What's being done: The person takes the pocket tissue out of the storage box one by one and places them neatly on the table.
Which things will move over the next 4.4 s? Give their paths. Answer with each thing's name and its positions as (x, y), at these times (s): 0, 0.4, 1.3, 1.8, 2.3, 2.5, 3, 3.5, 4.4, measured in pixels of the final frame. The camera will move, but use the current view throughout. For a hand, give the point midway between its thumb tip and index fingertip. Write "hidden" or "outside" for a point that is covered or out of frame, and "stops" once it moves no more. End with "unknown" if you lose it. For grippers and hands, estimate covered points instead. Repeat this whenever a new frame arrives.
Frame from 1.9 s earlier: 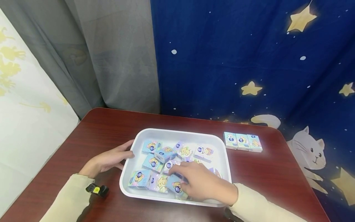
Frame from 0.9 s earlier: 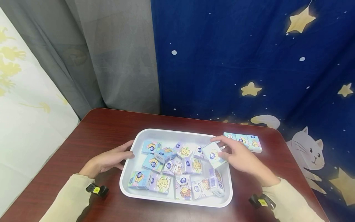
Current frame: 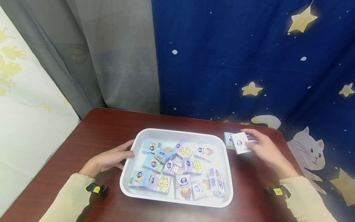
light blue pocket tissue pack: (241, 142) (255, 141) (270, 144) (269, 145) (268, 145) (268, 145) (267, 145) (267, 144) hidden
right hand: (241, 138) (257, 136) (276, 141) (275, 143) (275, 143) (274, 143) (273, 143) (273, 143) (262, 132)

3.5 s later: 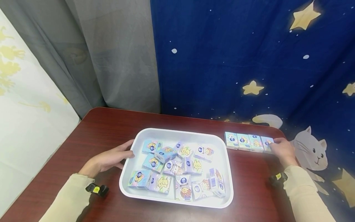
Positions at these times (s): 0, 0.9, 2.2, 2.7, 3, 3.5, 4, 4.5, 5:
light blue pocket tissue pack: (165, 154) (165, 154) (165, 154) (165, 154) (164, 154) (163, 156) (164, 158) (166, 160) (176, 161)
right hand: (274, 143) (264, 131) (190, 134) (170, 144) (162, 155) (159, 159) (161, 163) (162, 163) (175, 160)

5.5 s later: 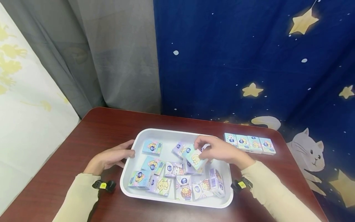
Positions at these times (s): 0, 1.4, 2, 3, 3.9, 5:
light blue pocket tissue pack: (195, 157) (236, 156) (235, 157) (235, 159) (235, 156) hidden
right hand: (194, 154) (237, 157) (233, 160) (235, 160) (235, 159) (199, 146)

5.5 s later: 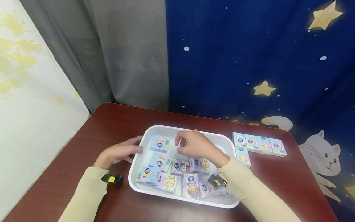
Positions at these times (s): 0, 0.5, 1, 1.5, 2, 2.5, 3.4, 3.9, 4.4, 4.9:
light blue pocket tissue pack: (147, 175) (147, 175) (147, 175) (150, 181) (157, 179) (170, 172) (200, 162) (219, 156) (241, 158) (256, 161)
right hand: (175, 148) (151, 163) (143, 175) (142, 180) (150, 176) (164, 168) (197, 158) (217, 152) (241, 155) (257, 159)

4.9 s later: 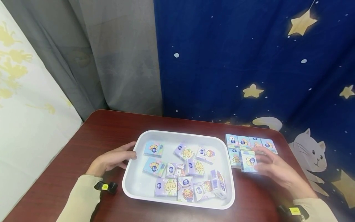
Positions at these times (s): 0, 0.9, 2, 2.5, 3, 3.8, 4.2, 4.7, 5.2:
light blue pocket tissue pack: (248, 161) (251, 161) (259, 172) (261, 171) (260, 170) (251, 162) (250, 160) stops
right hand: (249, 159) (253, 161) (257, 165) (267, 168) (264, 163) (254, 156) (252, 154) (248, 147) (225, 141)

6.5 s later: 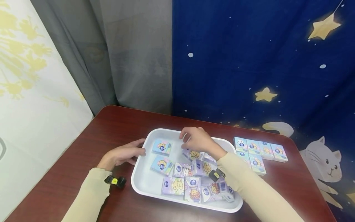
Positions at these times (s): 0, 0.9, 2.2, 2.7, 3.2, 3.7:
light blue pocket tissue pack: (162, 165) (162, 166) (169, 163) (185, 155) (207, 152) (222, 152)
right hand: (178, 144) (157, 162) (164, 157) (182, 150) (205, 147) (222, 148)

